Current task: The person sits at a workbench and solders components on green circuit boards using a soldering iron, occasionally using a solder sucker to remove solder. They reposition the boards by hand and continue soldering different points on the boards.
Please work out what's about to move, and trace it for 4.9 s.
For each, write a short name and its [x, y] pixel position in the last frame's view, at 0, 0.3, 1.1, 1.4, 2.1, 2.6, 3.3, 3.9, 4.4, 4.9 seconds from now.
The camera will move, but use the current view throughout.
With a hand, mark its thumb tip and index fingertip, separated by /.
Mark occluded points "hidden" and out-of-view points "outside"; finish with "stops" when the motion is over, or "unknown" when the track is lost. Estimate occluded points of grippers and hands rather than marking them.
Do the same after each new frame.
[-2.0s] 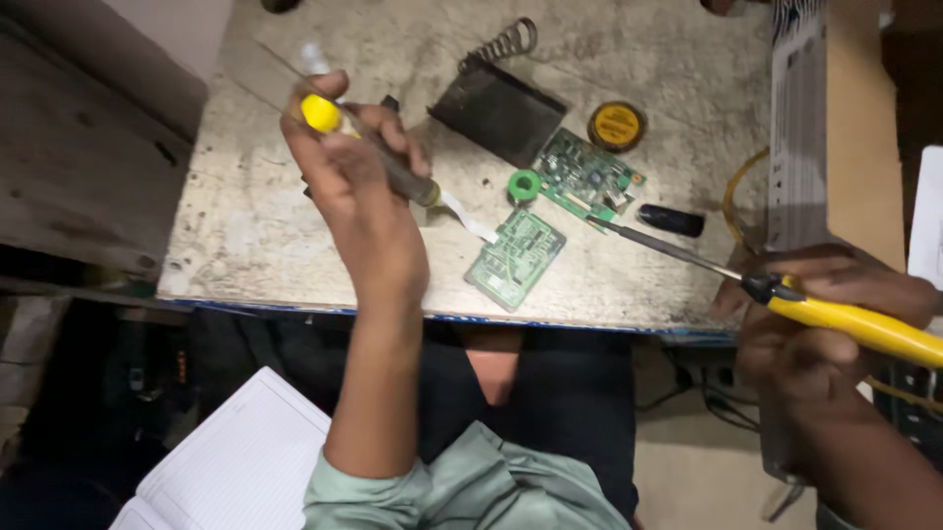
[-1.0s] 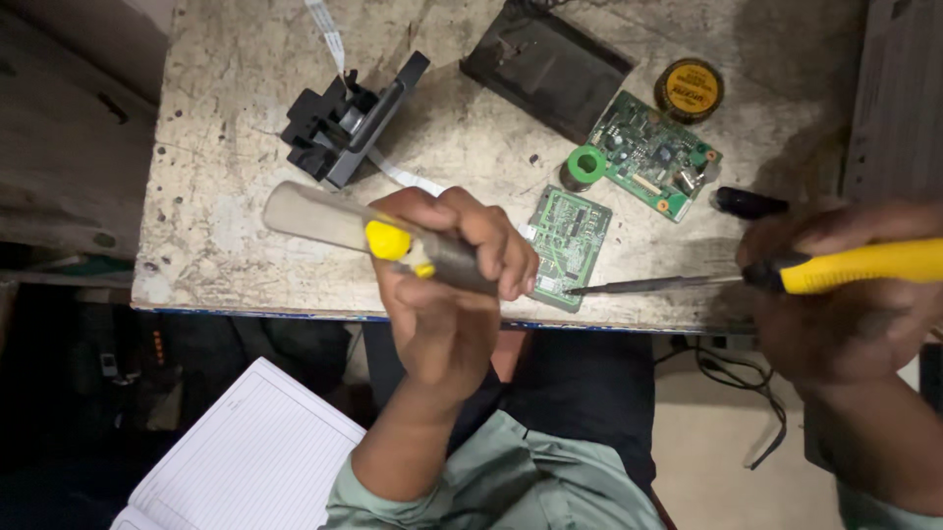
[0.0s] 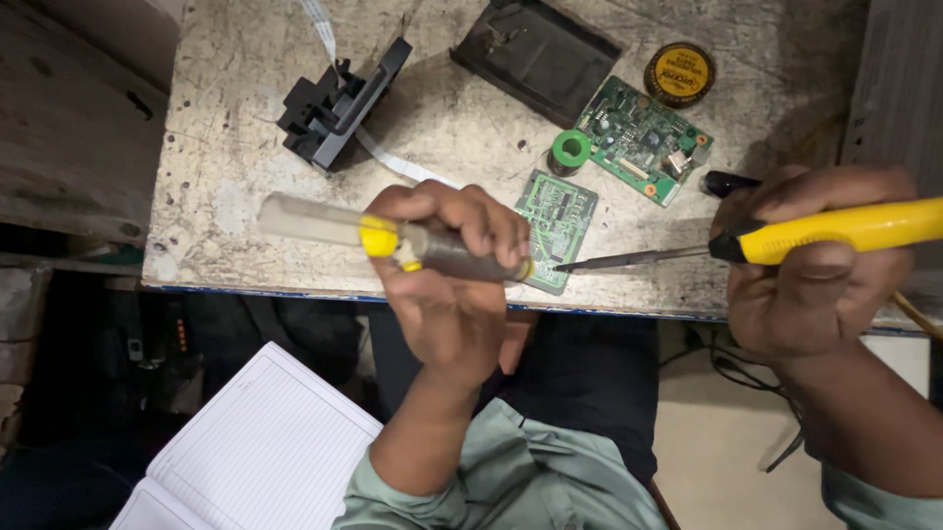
yellow-handled soldering iron: [762, 244] [768, 247] [762, 251] [758, 254] [751, 253] [751, 256] [755, 252] [754, 257] [756, 254] [749, 266]
clear and yellow solder sucker: [404, 243] [429, 240] [429, 243] [437, 245] [423, 240] [373, 284] [388, 282] [406, 285] [414, 288] [398, 284]
left hand: [403, 286]/[433, 209] [434, 286]/[468, 212] [439, 288]/[469, 223] [444, 289]/[477, 227] [428, 282]/[459, 223] [380, 316]/[393, 253] [387, 304]/[415, 263] [411, 308]/[435, 266] [431, 317]/[442, 266] [405, 312]/[424, 263]
right hand: [828, 272]/[793, 212] [841, 271]/[790, 218] [839, 284]/[785, 221] [833, 288]/[788, 216] [806, 300]/[789, 215] [807, 308]/[791, 219] [812, 299]/[786, 220] [806, 276]/[781, 209] [809, 293]/[789, 238] [797, 280]/[787, 231]

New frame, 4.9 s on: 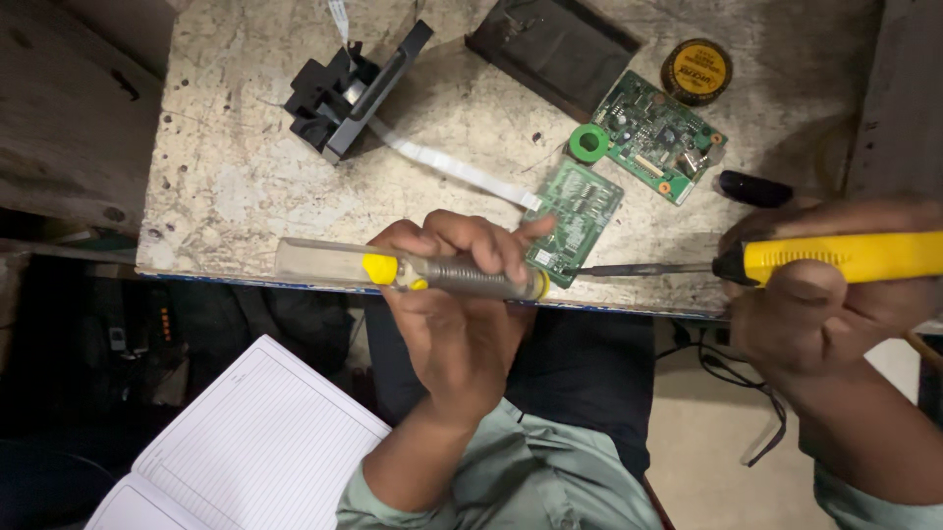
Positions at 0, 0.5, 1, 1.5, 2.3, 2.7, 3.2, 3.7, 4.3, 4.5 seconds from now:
yellow-handled soldering iron: [762, 262] [754, 265] [788, 268] [792, 273] [782, 280] [774, 271] [798, 279] [787, 276] [760, 267] [756, 268]
clear and yellow solder sucker: [414, 272] [455, 284] [459, 296] [505, 313] [373, 283] [348, 256] [358, 270] [406, 246] [415, 246] [422, 243]
left hand: [422, 301]/[439, 252] [474, 319]/[473, 262] [485, 331]/[478, 268] [525, 326]/[519, 276] [371, 326]/[407, 261] [325, 289]/[377, 236] [341, 306]/[382, 240] [410, 283]/[434, 227] [422, 285]/[444, 225] [429, 282]/[450, 227]
right hand: [812, 276]/[798, 229] [795, 282]/[793, 226] [849, 281]/[823, 230] [854, 303]/[827, 234] [786, 264]/[805, 249] [761, 286]/[782, 264] [843, 285]/[804, 255] [859, 313]/[808, 257] [806, 267]/[786, 230] [819, 282]/[788, 235]

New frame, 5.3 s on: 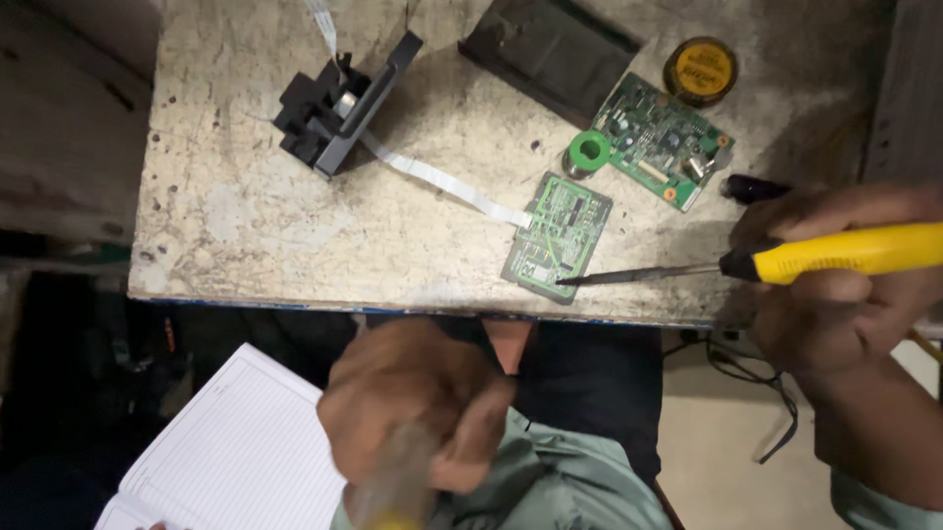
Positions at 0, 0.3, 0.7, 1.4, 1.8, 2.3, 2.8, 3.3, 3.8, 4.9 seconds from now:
yellow-handled soldering iron: [772, 264] [770, 251] [774, 244] [772, 212] [767, 206] [763, 211] [766, 240] [770, 225] [769, 223] [761, 220]
clear and yellow solder sucker: [398, 478] [498, 287] [493, 270] [495, 277] [495, 278] [386, 347] [385, 303] [436, 280] [444, 284] [460, 289]
left hand: [508, 368]/[444, 381] [530, 301]/[489, 280] [540, 292]/[489, 273] [537, 290]/[494, 264] [535, 289]/[493, 263] [440, 368]/[438, 317] [348, 350]/[413, 279] [424, 319]/[470, 262] [429, 318]/[478, 261] [458, 339]/[488, 264]
right hand: [833, 295]/[798, 223] [831, 287]/[809, 210] [841, 252]/[810, 201] [816, 189]/[801, 173] [812, 187]/[784, 179] [798, 203]/[778, 187] [805, 233]/[787, 210] [805, 220]/[791, 189] [814, 233]/[797, 191] [795, 244]/[771, 196]

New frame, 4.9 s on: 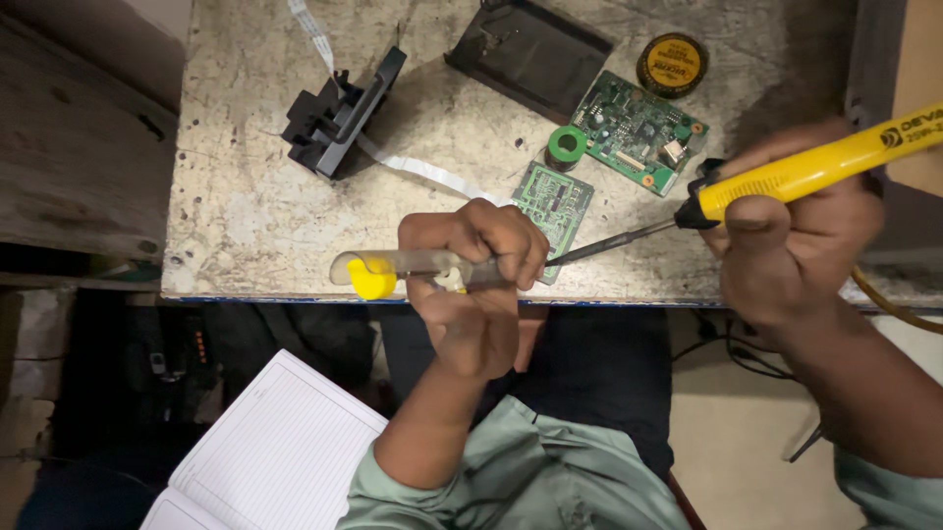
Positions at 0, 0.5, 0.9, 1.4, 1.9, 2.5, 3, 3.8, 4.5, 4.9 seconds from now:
yellow-handled soldering iron: [729, 197] [764, 195] [765, 192] [761, 190] [770, 202] [768, 204] [741, 195] [724, 214] [724, 220] [730, 209]
clear and yellow solder sucker: [445, 271] [471, 274] [478, 276] [471, 268] [315, 379] [300, 369] [431, 274] [448, 269] [419, 264] [492, 188]
left hand: [441, 313]/[473, 249] [472, 318]/[494, 249] [482, 323]/[501, 254] [486, 297]/[499, 249] [217, 520]/[360, 377] [249, 369]/[336, 348] [444, 323]/[407, 253] [457, 312]/[427, 241] [444, 289]/[398, 239] [542, 198]/[482, 153]
right hand: [756, 216]/[742, 175] [806, 208]/[775, 168] [799, 209]/[776, 160] [794, 210]/[769, 164] [835, 231]/[790, 164] [853, 211]/[796, 173] [800, 215]/[756, 172] [765, 238]/[743, 180] [752, 252]/[749, 185] [775, 236]/[758, 180]

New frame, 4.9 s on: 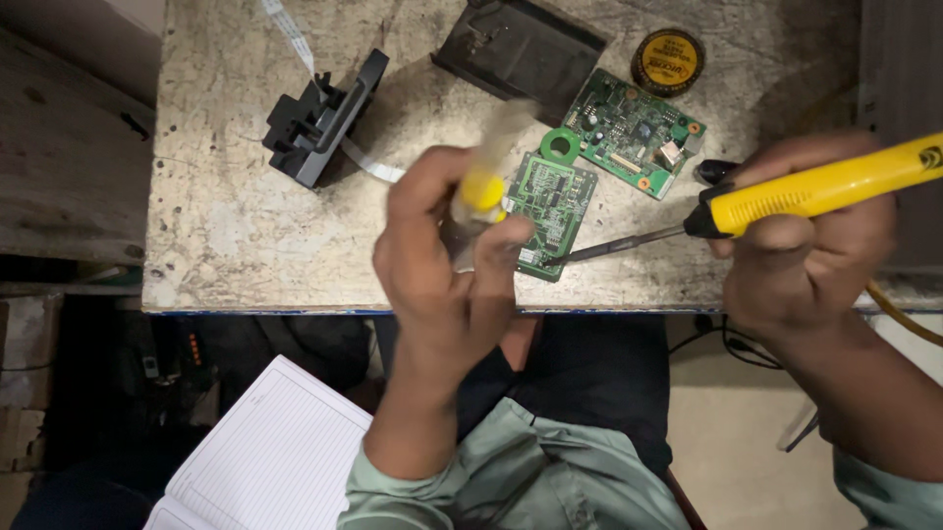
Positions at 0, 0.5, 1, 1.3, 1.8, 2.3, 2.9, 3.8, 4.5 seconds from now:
yellow-handled soldering iron: [734, 212] [746, 202] [763, 205] [753, 220] [883, 202] [850, 241] [773, 221] [761, 216] [766, 212]
clear and yellow solder sucker: [483, 196] [527, 231] [526, 232] [528, 236] [507, 247] [365, 288] [326, 270] [355, 251] [369, 239]
small green circuit board with ribbon cable: [550, 215] [557, 213] [555, 209] [557, 210] [539, 230] [526, 226] stops
left hand: [537, 206]/[472, 160] [495, 257]/[533, 189] [490, 260]/[531, 186] [490, 264]/[527, 190] [474, 276]/[500, 202] [442, 253]/[423, 237] [321, 265]/[404, 283] [374, 226]/[422, 261] [411, 214]/[435, 252]
right hand: [782, 243]/[762, 180] [786, 193]/[769, 168] [755, 205]/[781, 170] [754, 236]/[761, 206] [816, 200]/[827, 176] [819, 246]/[813, 209] [811, 234]/[779, 204] [801, 221]/[827, 157] [803, 218]/[839, 167]

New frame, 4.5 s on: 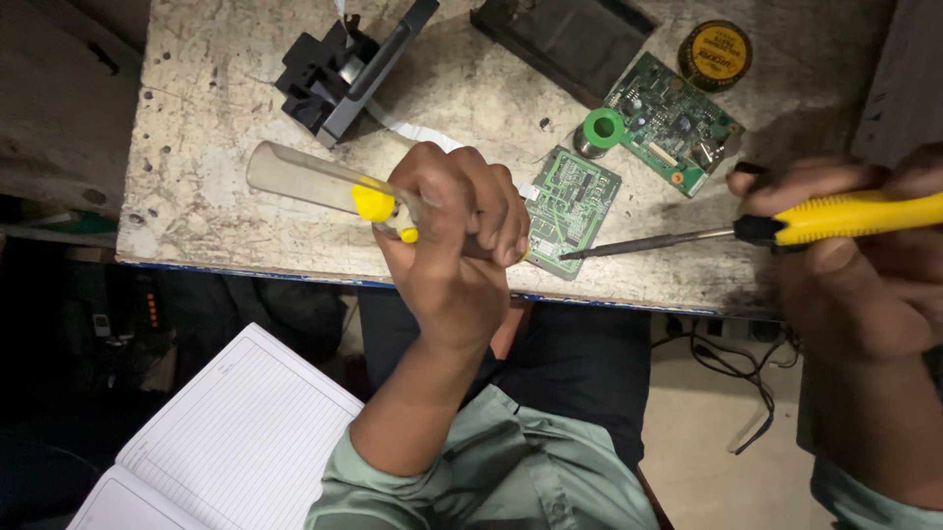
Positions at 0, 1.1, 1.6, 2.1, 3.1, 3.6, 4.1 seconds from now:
clear and yellow solder sucker: [395, 209] [406, 208] [415, 230] [415, 243] [488, 275] [538, 266] [395, 288]
left hand: [448, 186]/[461, 231] [452, 170]/[472, 229] [377, 253]/[476, 258] [381, 260]/[484, 266] [535, 311]/[530, 257] [596, 285]/[566, 244] [417, 315]/[432, 253]

